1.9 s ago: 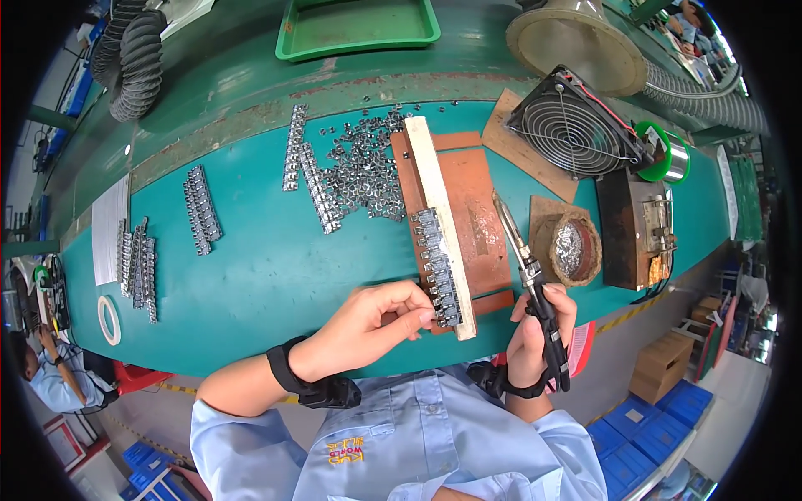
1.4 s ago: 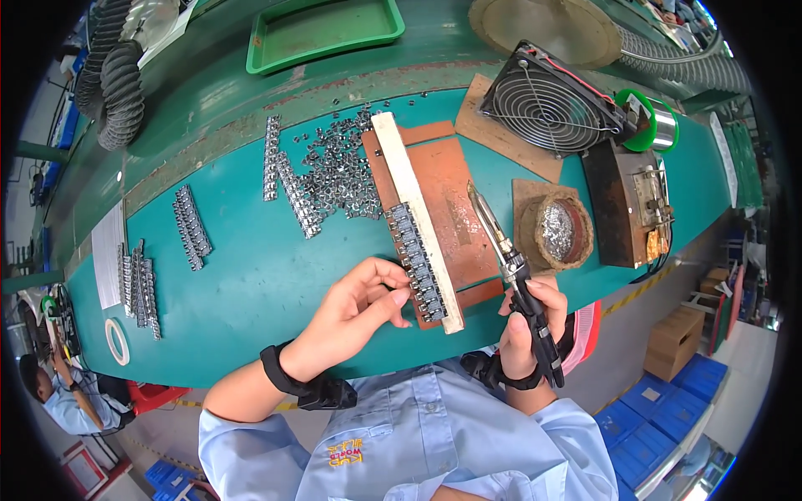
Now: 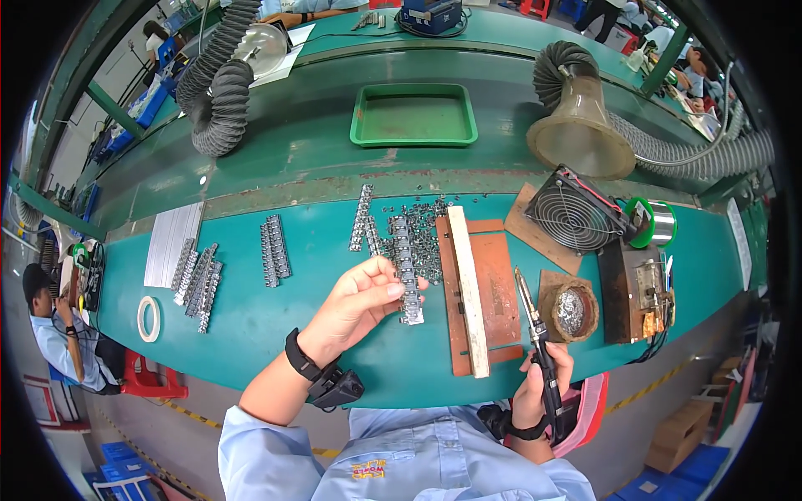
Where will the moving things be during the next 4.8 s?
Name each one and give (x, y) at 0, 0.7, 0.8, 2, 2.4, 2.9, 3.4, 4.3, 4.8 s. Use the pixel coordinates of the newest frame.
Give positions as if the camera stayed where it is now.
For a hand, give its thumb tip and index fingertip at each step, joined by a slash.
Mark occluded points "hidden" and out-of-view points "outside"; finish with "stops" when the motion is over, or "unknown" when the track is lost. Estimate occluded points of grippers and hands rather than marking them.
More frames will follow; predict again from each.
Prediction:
gray circuit board strip: (406, 269) (402, 270) (402, 270) (423, 256) (425, 283) (428, 282) (414, 264) (393, 255) (388, 252)
left hand: (398, 284)/(399, 276) (393, 273)/(406, 269) (392, 272)/(404, 269) (425, 276)/(407, 253) (415, 285)/(402, 270) (427, 290)/(410, 258) (414, 277)/(410, 259) (384, 272)/(404, 254) (378, 262)/(395, 250)

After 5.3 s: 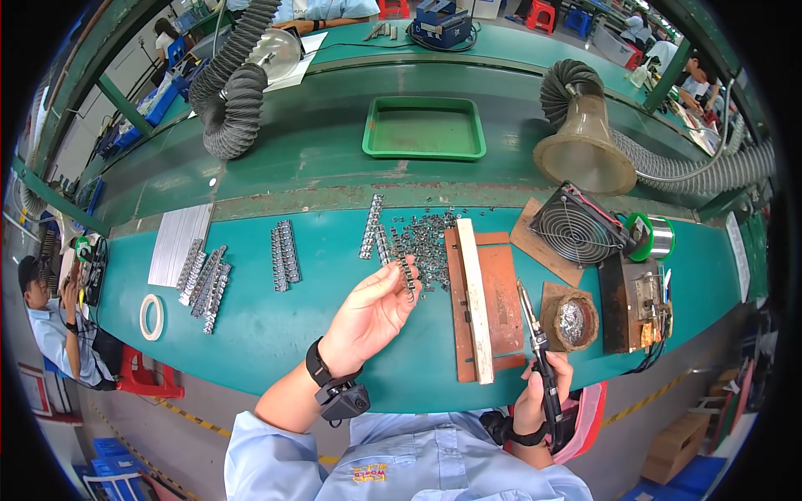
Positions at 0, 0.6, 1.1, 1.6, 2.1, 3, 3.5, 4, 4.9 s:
black-handled soldering iron: (541, 356) (541, 356) (540, 357) (538, 358) (537, 360) (531, 358) (520, 357) (527, 352) (533, 356)
gray circuit board strip: (403, 261) (331, 240) (265, 240) (280, 255) stops
gray circuit board strip: (371, 227) (371, 227) (371, 227) (371, 227) (362, 223) (468, 334) stops
left hand: (391, 271)/(407, 259) (335, 248)/(330, 237) (273, 243)/(263, 237) (365, 238)/(349, 228) (361, 216)/(357, 214) (459, 331)/(455, 326) (460, 332)/(453, 324) (462, 410)/(477, 351) (454, 341)/(463, 289)
right hand: (533, 376)/(547, 355) (534, 376)/(549, 354) (534, 379)/(548, 356) (530, 379)/(544, 356) (526, 383)/(542, 360) (519, 385)/(539, 363) (503, 378)/(528, 358) (508, 374)/(534, 353) (515, 380)/(539, 360)

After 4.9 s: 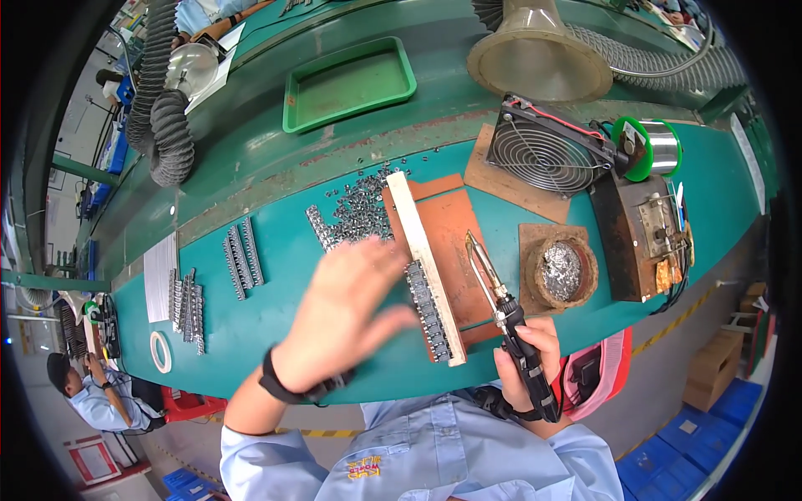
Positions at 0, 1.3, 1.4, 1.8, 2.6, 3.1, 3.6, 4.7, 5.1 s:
gray circuit board strip: (321, 232) (341, 271) (336, 264) (321, 241) (305, 239) stops
tiny metal switch: hidden hidden hidden hidden hidden (377, 291) (397, 276) stops
left hand: (407, 323)/(401, 261) (341, 242)/(335, 236) (337, 244)/(328, 237) (332, 280)/(322, 254) (330, 263)/(327, 255) (371, 291)/(381, 290) (385, 279)/(391, 274) (391, 278)/(391, 274) (394, 278)/(397, 281)

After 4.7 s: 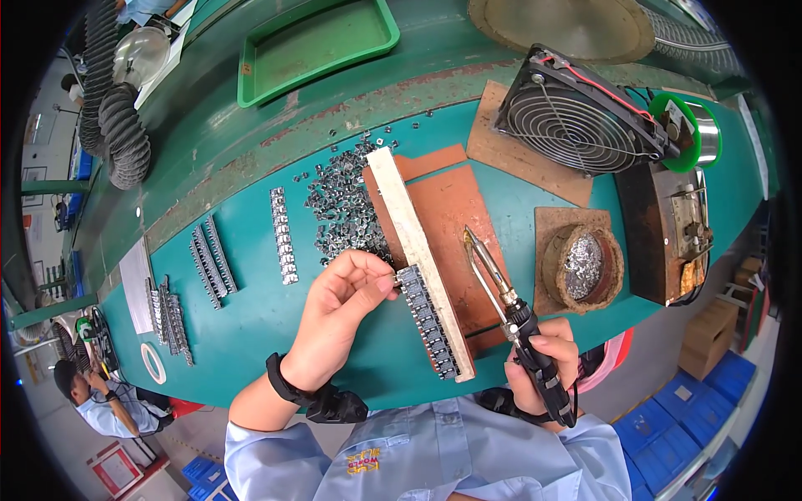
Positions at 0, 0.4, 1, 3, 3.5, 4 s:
black-handled soldering iron: (521, 326) (523, 327) (522, 347) (512, 347) (502, 348) (518, 345)
left hand: (388, 282)/(388, 275) (391, 281)/(396, 282) (394, 281)/(403, 288) unknown
right hand: (502, 366)/(532, 339) (506, 366)/(536, 336) (509, 393)/(546, 347) (500, 395)/(533, 350) (496, 395)/(525, 353) (498, 389)/(534, 342)

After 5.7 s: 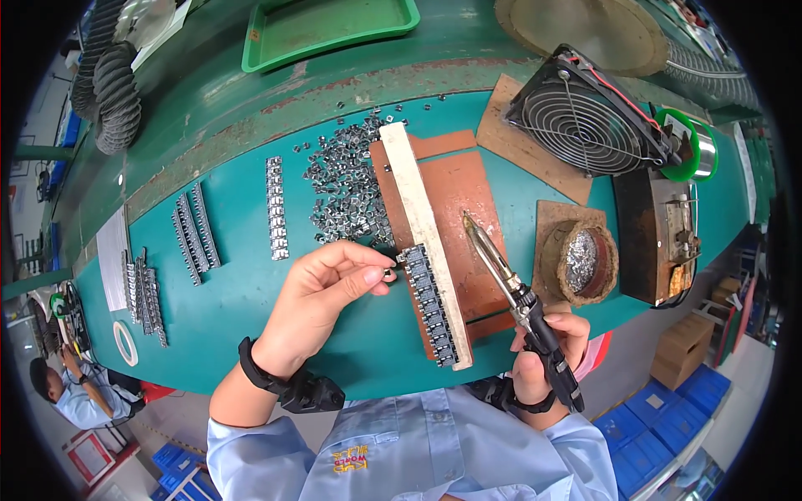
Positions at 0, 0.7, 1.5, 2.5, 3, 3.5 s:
black-handled soldering iron: (526, 309) (524, 311) (523, 331) (505, 341) (499, 341) (498, 342)
tiny metal switch: (388, 274) (400, 272) (407, 271) stops
left hand: (379, 274)/(386, 262) (390, 270)/(388, 264) (397, 272)/(403, 284) (405, 271)/(404, 288) stops
right hand: (521, 363)/(552, 313) (513, 370)/(547, 319) (512, 386)/(548, 338) (499, 386)/(531, 345) (495, 385)/(527, 344) (492, 396)/(525, 350)

